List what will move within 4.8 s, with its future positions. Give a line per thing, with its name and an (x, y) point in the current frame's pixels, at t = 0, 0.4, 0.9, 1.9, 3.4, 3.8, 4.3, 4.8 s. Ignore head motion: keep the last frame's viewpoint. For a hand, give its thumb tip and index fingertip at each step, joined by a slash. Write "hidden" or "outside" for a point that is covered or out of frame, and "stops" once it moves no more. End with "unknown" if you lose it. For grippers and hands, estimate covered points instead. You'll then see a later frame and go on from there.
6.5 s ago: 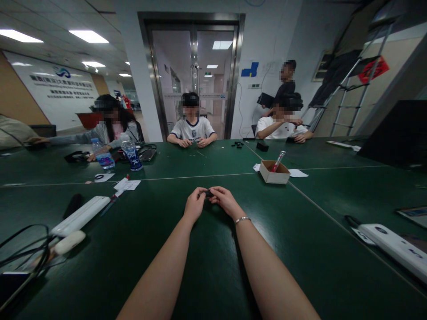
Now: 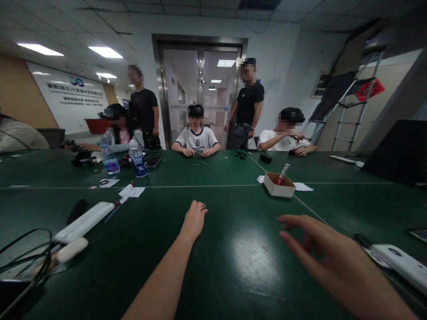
left hand: (205, 210)/(207, 208) (200, 203)/(203, 202) (204, 205)/(206, 202) (208, 207)/(204, 208) (203, 206)/(205, 201) stops

